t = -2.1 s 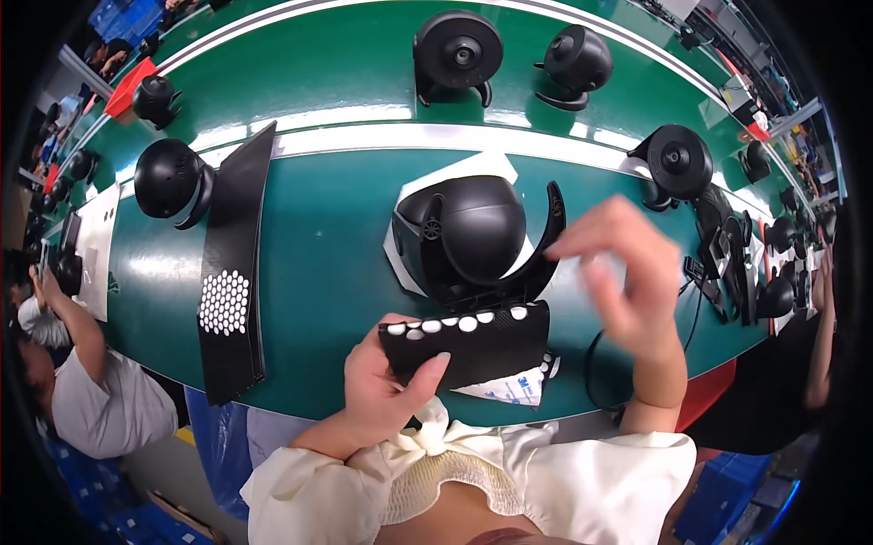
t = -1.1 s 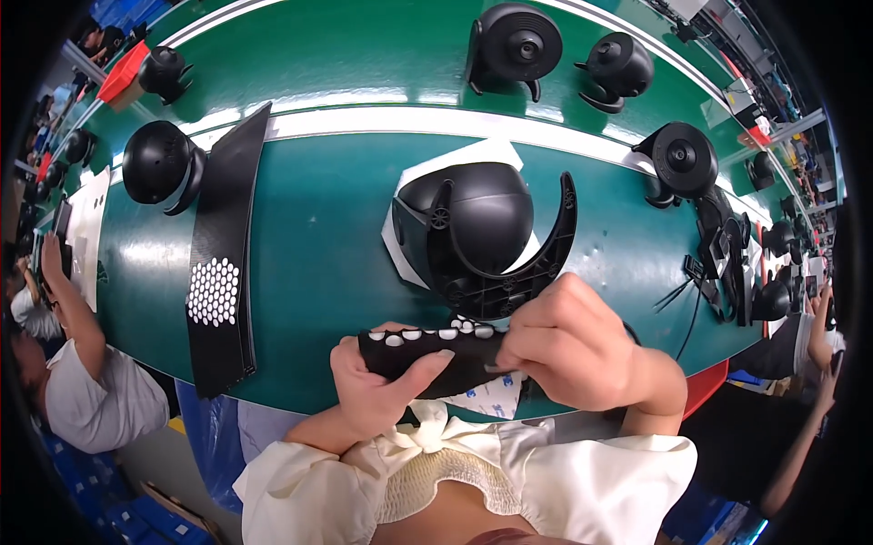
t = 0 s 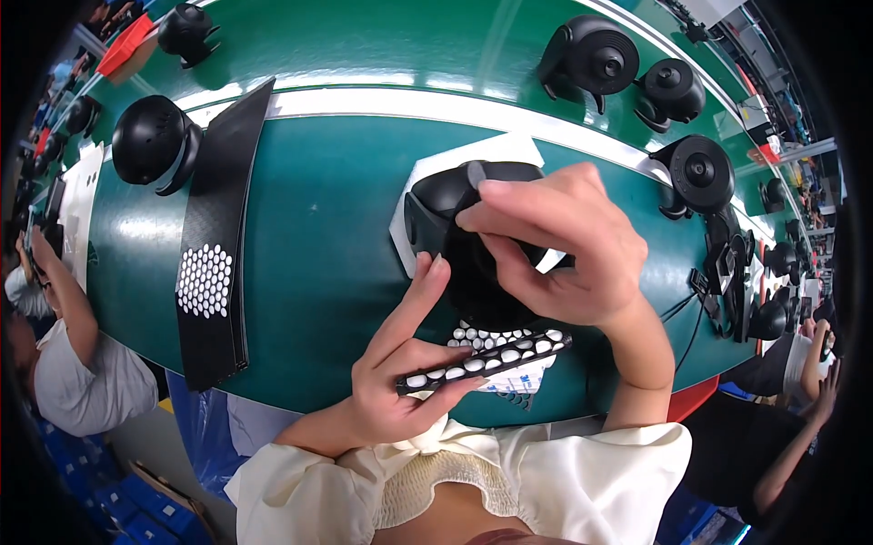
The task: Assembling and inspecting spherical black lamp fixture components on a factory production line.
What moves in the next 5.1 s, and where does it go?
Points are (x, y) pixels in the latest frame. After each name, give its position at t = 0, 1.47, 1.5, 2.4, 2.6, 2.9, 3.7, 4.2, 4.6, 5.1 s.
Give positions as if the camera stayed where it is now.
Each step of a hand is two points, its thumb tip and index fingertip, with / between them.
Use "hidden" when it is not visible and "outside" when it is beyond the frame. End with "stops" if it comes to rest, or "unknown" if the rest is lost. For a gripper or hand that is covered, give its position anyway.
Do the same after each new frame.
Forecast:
black spherical lamp with crescent stand: (477, 225) (516, 238) (516, 238) (505, 237) (505, 237) (505, 237) (505, 237) (488, 238) (484, 239) (480, 238)
black sheet of adhesive rubber pads: (484, 362) (458, 353) (458, 353) (473, 354) (468, 350) (472, 362) (462, 386) (485, 395) (492, 421) (490, 417)
left hand: (477, 377)/(459, 354) (452, 373)/(432, 343) (452, 374)/(432, 343) (448, 380)/(442, 350) (439, 373)/(434, 334) (450, 375)/(430, 360) (468, 381)/(454, 365) (461, 406)/(457, 385) (452, 426)/(454, 405) (451, 434)/(464, 407)
right hand: (511, 223)/(492, 192) (600, 219)/(598, 206) (599, 219)/(600, 208) (587, 221)/(580, 180) (468, 230)/(469, 152) (476, 372)/(478, 313) (488, 389)/(472, 375) (507, 318)/(518, 266) (501, 313)/(522, 273) (505, 324)/(489, 318)

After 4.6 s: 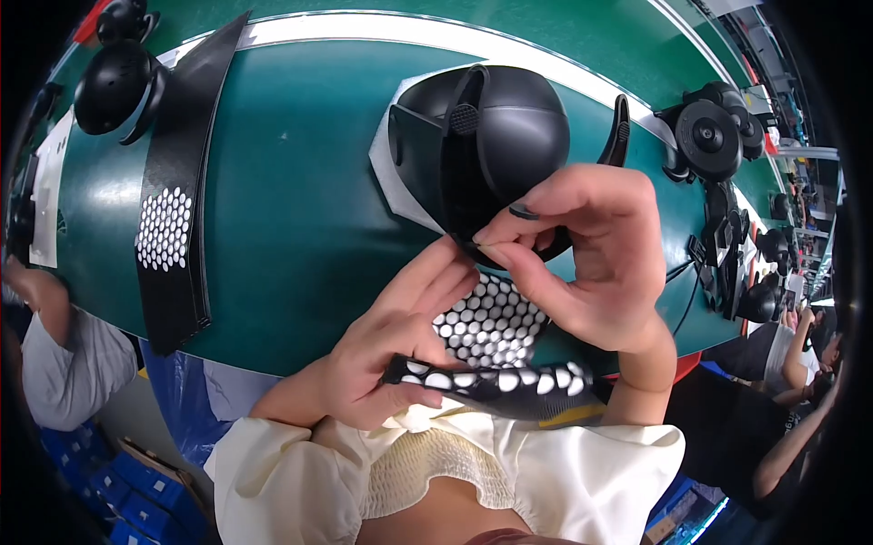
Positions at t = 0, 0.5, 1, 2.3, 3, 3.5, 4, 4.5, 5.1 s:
black sheet of adhesive rubber pads: (491, 386) (490, 382) (483, 353) (520, 359) (502, 314) (503, 330) (487, 336) (493, 314) (512, 381)
left hand: (442, 393)/(444, 366) (443, 403)/(457, 369) (419, 366)/(441, 343) (465, 362)/(481, 338) (447, 329)/(463, 300) (475, 339)/(471, 307) (471, 338)/(486, 312) (477, 321)/(473, 300) (470, 368)/(505, 362)
right hand: (504, 250)/(539, 194) (507, 265)/(491, 255) (587, 253)/(602, 166) (551, 233)/(554, 215) (570, 231)/(554, 200) (530, 343)/(547, 308) (538, 354)/(536, 322) (548, 334)/(557, 302) (542, 255)/(549, 210)

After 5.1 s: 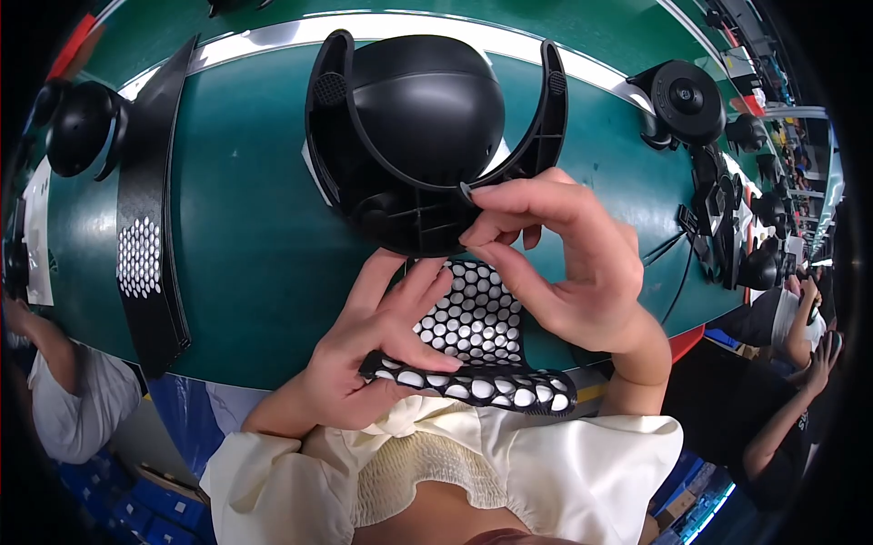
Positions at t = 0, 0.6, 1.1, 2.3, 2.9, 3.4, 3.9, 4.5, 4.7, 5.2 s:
black spherical lamp with crescent stand: (420, 136) (415, 136) (416, 138) (414, 142) (411, 141) (404, 151) (430, 140) outside outside (723, 56)
black sheet of adhesive rubber pads: (471, 386) (460, 376) (457, 360) hidden (452, 341) (431, 332) (426, 322) (425, 312) (406, 301) (383, 260)
left hand: (428, 373)/(458, 368) (421, 374)/(430, 359) (426, 369)/(438, 344) unknown
right hand: (492, 246)/(482, 196) (481, 266)/(462, 274) (518, 257)/(531, 260) (536, 209)/(535, 194) (536, 226)/(545, 184) (485, 217)/(457, 185) (513, 194)/(484, 163) (610, 19)/(611, 17) (581, 30)/(587, 25) (681, 23)/(687, 24)

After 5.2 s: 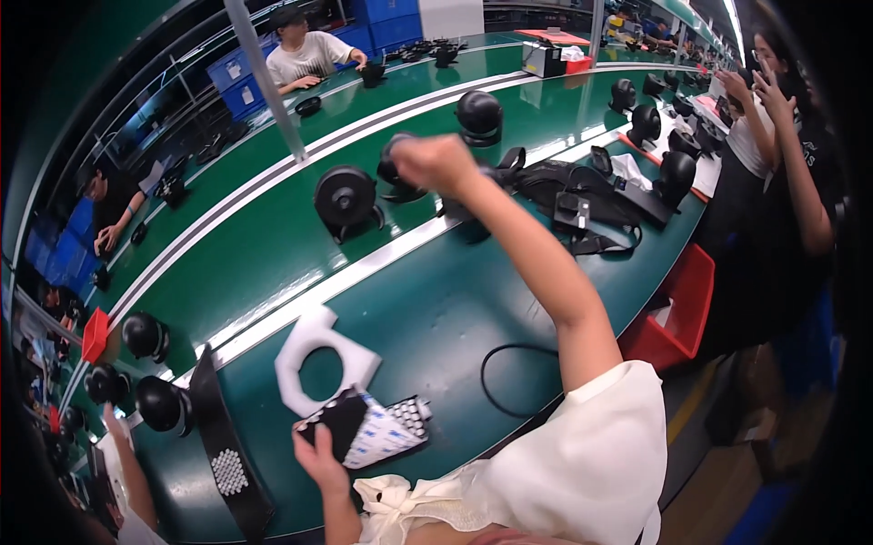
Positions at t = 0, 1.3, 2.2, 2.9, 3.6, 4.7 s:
black sheet of adhesive rubber pads: (352, 426) (329, 449) (287, 392) (275, 406) (292, 437) (313, 426)
black spherical lamp with crescent stand: (479, 116) (499, 64) (328, 330) (322, 350) (322, 350) (328, 375)
left hand: (323, 424)/(319, 417) (295, 453)/(292, 431) (270, 397)/(270, 387) (260, 421)/(260, 415) (302, 443)/(291, 426) (314, 434)/(304, 433)
right hand: (412, 161)/(415, 156) (549, 64)/(506, 51) (351, 378)/(313, 299) (364, 321)/(343, 309) (318, 416)/(304, 401) (265, 373)/(242, 343)

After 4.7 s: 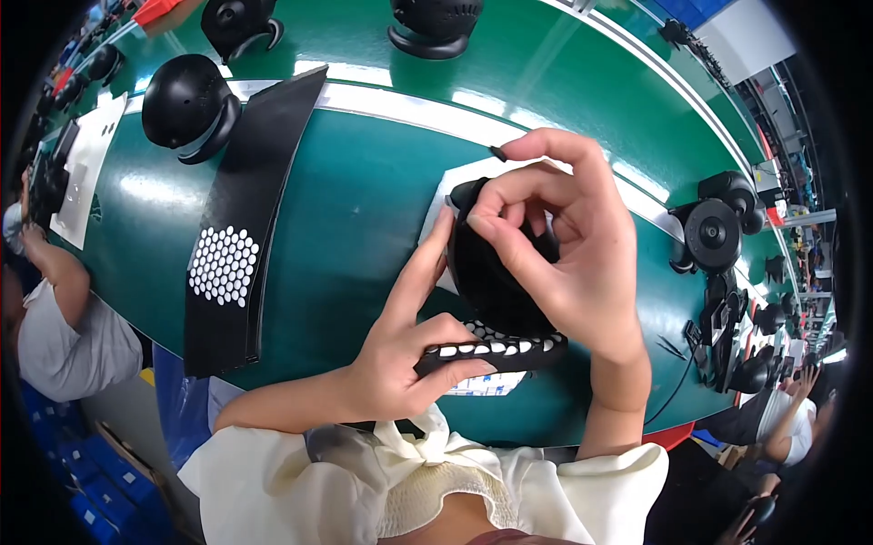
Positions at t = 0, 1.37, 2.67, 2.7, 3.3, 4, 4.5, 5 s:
black sheet of adhesive rubber pads: (491, 354) (492, 352) (470, 348) (472, 348) (463, 350) (474, 352) stops
black spherical lamp with crescent stand: (502, 259) (532, 245) (501, 245) (502, 245) (501, 246) (519, 249) stops
black spherical lamp with crescent stand: (434, 20) (434, 20) (674, 272) (675, 272) (699, 314) (702, 309) stops
left hand: (483, 366)/(463, 351) (483, 361)/(474, 344) (468, 358)/(443, 329) (468, 358)/(442, 328) (454, 355)/(436, 332) (459, 358)/(452, 340) (464, 363)/(453, 335) (458, 352)/(449, 332)
right hand: (492, 225)/(514, 151) (544, 15)/outside (641, 323)/(732, 246) (642, 322)/(732, 248) (683, 344)/(751, 294) (628, 231)/(624, 222) (618, 249)/(623, 231) (622, 231)/(612, 201)

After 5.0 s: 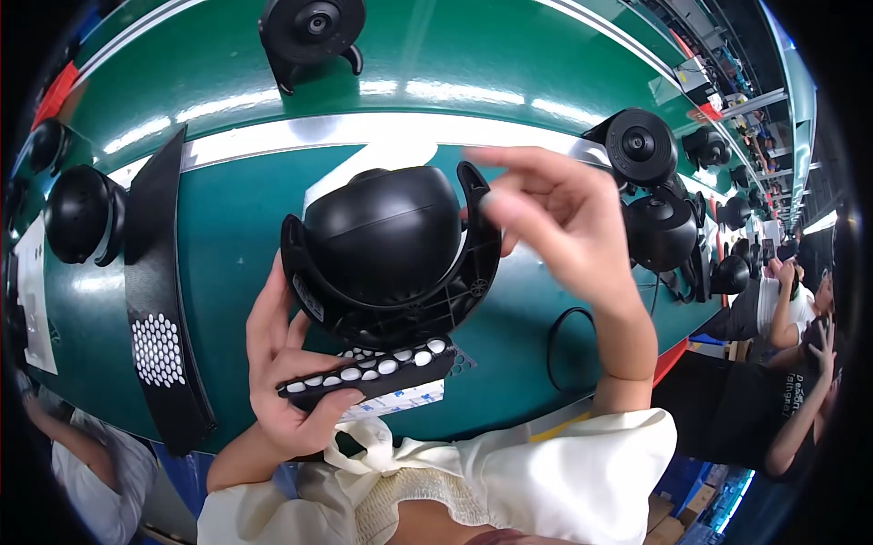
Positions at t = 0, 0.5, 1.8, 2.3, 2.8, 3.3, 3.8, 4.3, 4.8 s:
black sheet of adhesive rubber pads: (368, 375) (369, 379) (359, 401) (369, 410) (377, 441) (369, 434) (374, 418) (390, 416) (385, 414)
black spherical lamp with crescent stand: (386, 252) (385, 258) (392, 256) (375, 264) (361, 266) (363, 265) (354, 267) (391, 248) (389, 250)
left hand: (356, 384)/(341, 366) (359, 391)/(343, 369) (377, 399)/(365, 385) (373, 427)/(364, 413) (377, 457)/(373, 444) (372, 452)/(364, 436) (376, 443)/(367, 421) (394, 437)/(391, 408) (386, 431)/(380, 408)
right hand: (492, 199)/(475, 164) (475, 207)/(431, 162) (435, 382)/(417, 362) (427, 365)/(421, 311) (397, 328)/(364, 266) (401, 346)/(380, 328) (432, 347)/(427, 347) (457, 302)/(453, 295) (457, 309)/(450, 298)

